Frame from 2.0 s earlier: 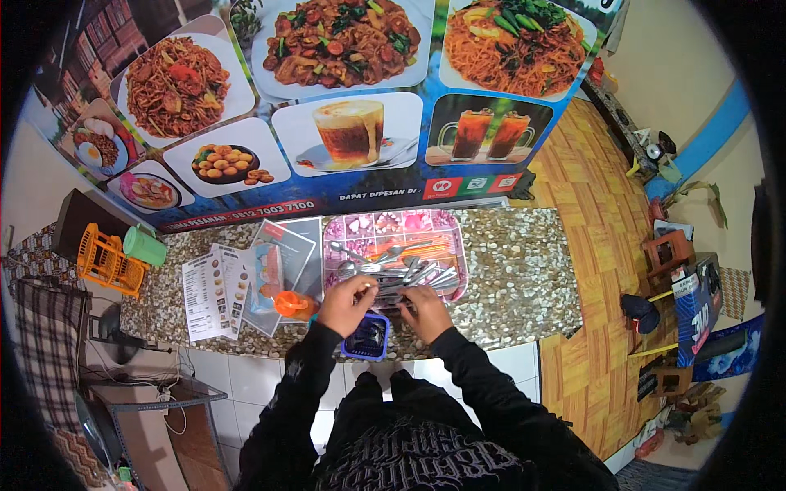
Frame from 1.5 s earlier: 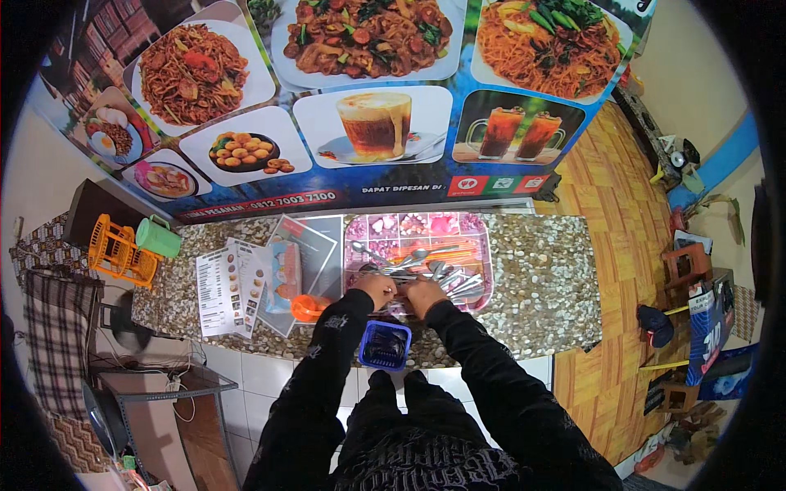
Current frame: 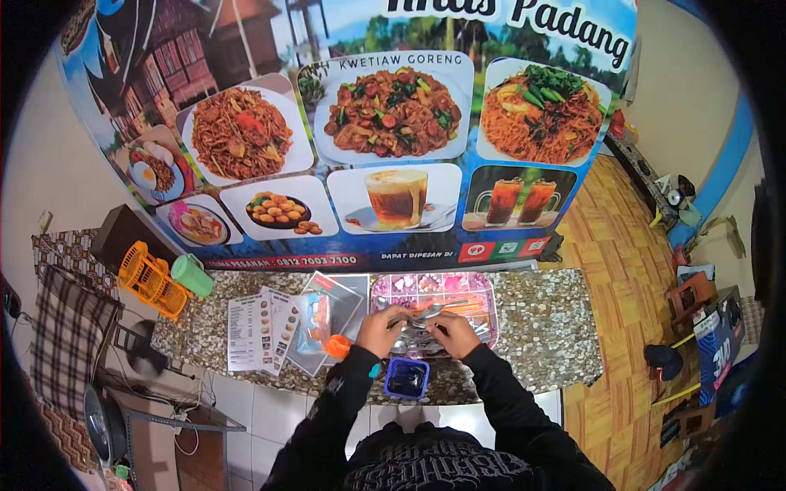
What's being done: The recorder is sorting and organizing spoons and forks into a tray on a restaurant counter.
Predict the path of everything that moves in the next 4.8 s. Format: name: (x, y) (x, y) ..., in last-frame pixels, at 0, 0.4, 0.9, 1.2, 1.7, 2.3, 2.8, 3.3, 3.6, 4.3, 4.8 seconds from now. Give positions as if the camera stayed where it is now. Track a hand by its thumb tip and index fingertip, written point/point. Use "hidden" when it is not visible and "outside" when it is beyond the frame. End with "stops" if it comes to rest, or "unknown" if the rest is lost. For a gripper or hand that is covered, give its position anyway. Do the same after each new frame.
bunch of metal spoons: (418, 319) (398, 337) (396, 347) (404, 357) (411, 368) (416, 371) (416, 375) hidden hidden hidden hidden
left hand: (405, 325)/(407, 316) (398, 348)/(396, 347) (396, 353)/(392, 353) (399, 361)/(399, 348) (409, 368)/(410, 356) (415, 371)/(418, 359) (412, 372)/(418, 361) (409, 377)/(412, 368) (420, 381)/(423, 373) (473, 376)/(469, 365) (461, 359)/(458, 339)
right hand: (431, 330)/(427, 324) (415, 356)/(410, 350) (410, 360)/(407, 353) (410, 362)/(408, 349) (420, 373)/(416, 362) (421, 377)/(426, 365) (423, 378)/(430, 366) (423, 382)/(431, 372) (430, 386)/(437, 377) (473, 359)/(477, 345) (467, 343)/(465, 333)

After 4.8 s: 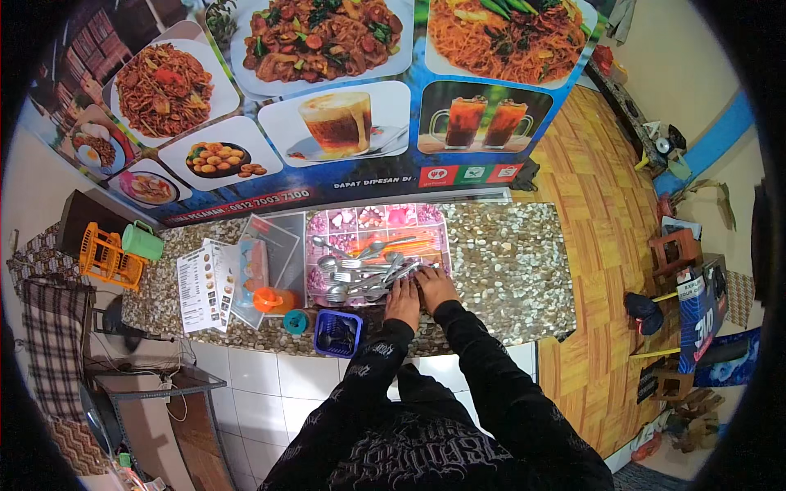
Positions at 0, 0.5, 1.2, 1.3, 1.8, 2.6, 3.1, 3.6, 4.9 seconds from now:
bunch of metal spoons: hidden hidden (410, 289) (399, 287) (405, 284) (393, 265) (348, 290) (343, 306) (338, 322)
left hand: (414, 304)/(411, 281) (413, 297)/(413, 288) (414, 299)/(409, 296) (413, 301)/(411, 302) (416, 298)/(415, 297) (392, 286)/(391, 278) (350, 305)/(349, 294) (341, 320)/(339, 314) (330, 318)/(329, 308)
right hand: (421, 286)/(418, 274) (424, 288)/(422, 280) (418, 293)/(420, 288) (419, 295)/(420, 290) (418, 303)/(418, 298) (402, 292)/(400, 278) (362, 311)/(361, 301) (333, 307)/(326, 284) (338, 314)/(333, 302)

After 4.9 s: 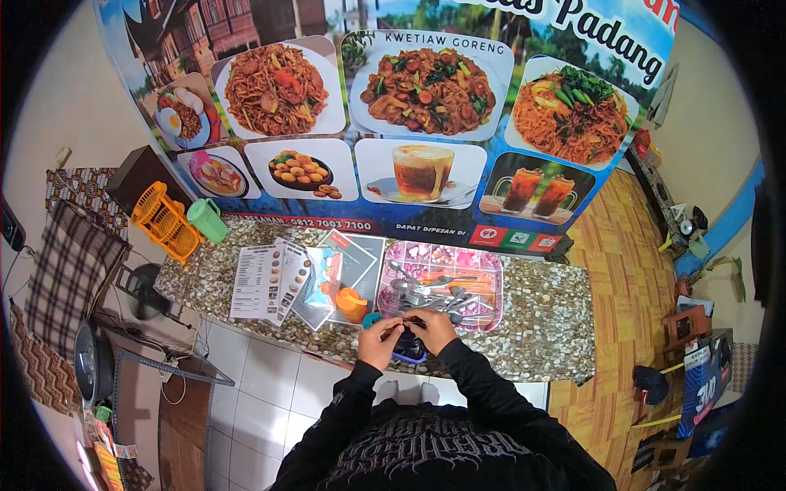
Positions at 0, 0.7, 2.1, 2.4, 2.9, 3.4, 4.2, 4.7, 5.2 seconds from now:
bunch of metal cutlery: hidden hidden hidden hidden hidden (428, 301) (409, 297) (410, 321) (411, 333)
left hand: (400, 328)/(399, 320) (395, 324)/(397, 321) (426, 300)/(428, 298) (421, 311)/(424, 309) (420, 317)/(423, 314) (410, 303)/(416, 299) (409, 303)/(401, 299) (410, 328)/(406, 318) (410, 337)/(408, 320)
right hand: (409, 325)/(407, 314) (407, 330)/(411, 312) (448, 318)/(450, 309) (436, 325)/(436, 315) (428, 325)/(429, 316) (431, 313)/(431, 310) (416, 321)/(415, 315) (413, 333)/(418, 328) (417, 337)/(416, 322)

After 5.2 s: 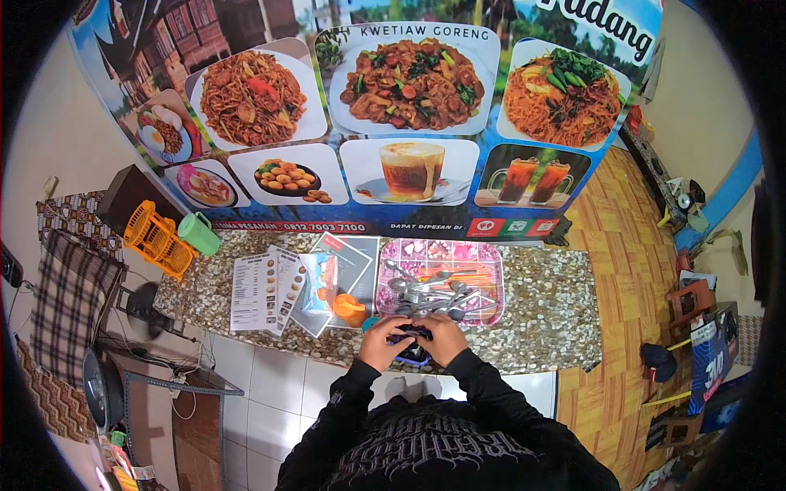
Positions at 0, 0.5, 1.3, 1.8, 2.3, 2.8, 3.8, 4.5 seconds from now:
left hand: (412, 339)/(409, 322) (411, 338)/(407, 326) (383, 312)/(384, 307) (412, 281)/(414, 275) (411, 296)/(412, 290) (407, 293)/(411, 289) (409, 292)/(413, 287) (417, 288)/(413, 263)
right hand: (419, 338)/(418, 323) (430, 336)/(433, 325) (438, 331)/(444, 322) (422, 301)/(429, 279) (421, 310)/(422, 287) (422, 297)/(418, 287) (426, 294)/(424, 287) (433, 281)/(434, 273)

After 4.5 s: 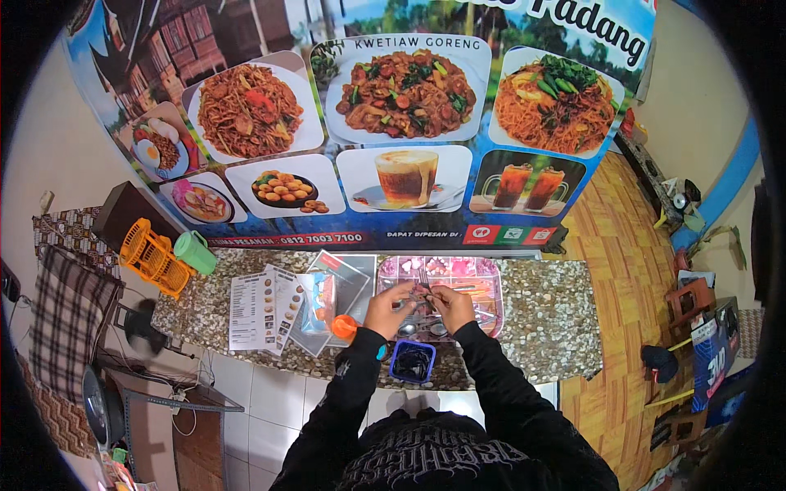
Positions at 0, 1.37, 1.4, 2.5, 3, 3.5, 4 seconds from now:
bunch of metal forks: (422, 287) (419, 310) (418, 310) (405, 326) (408, 328) (404, 328) (404, 335)
left hand: (416, 306)/(411, 281) (422, 335)/(421, 327) (421, 336)/(421, 328) (409, 339)/(417, 335) (400, 330)/(412, 347) (397, 329)/(412, 334) (389, 331)/(409, 354)
right hand: (431, 298)/(432, 290) (425, 322)/(427, 309) (426, 321)/(429, 307) (415, 335)/(422, 315) (413, 335)/(419, 314) (418, 334)/(420, 327) (409, 337)/(413, 322)

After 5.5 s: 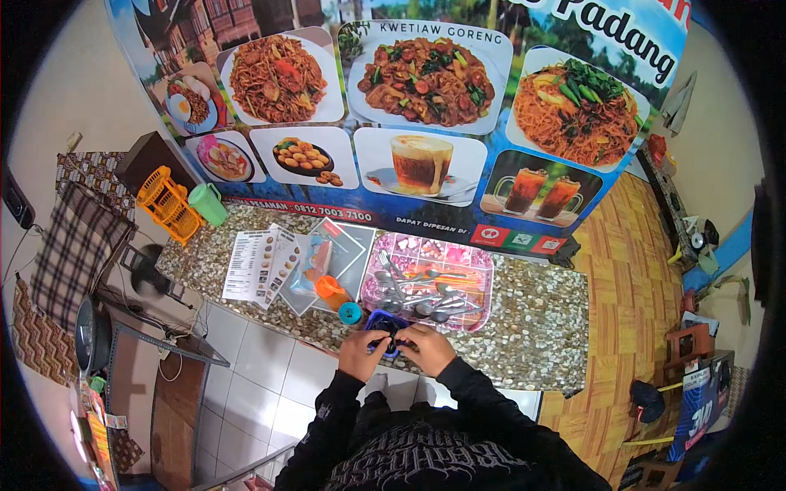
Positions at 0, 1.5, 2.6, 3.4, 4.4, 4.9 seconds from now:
bunch of metal spoons: hidden hidden (430, 303) (433, 296) (420, 315) (392, 324)
left hand: (388, 340)/(387, 334) (432, 319)/(433, 308) (434, 311)/(428, 307) (436, 304)/(434, 303) (418, 325)/(420, 326) (390, 330)/(395, 328)
right hand: (404, 348)/(401, 336) (443, 311)/(440, 305) (447, 307)/(446, 302) (444, 309)/(444, 303) (435, 333)/(435, 322) (405, 322)/(394, 309)

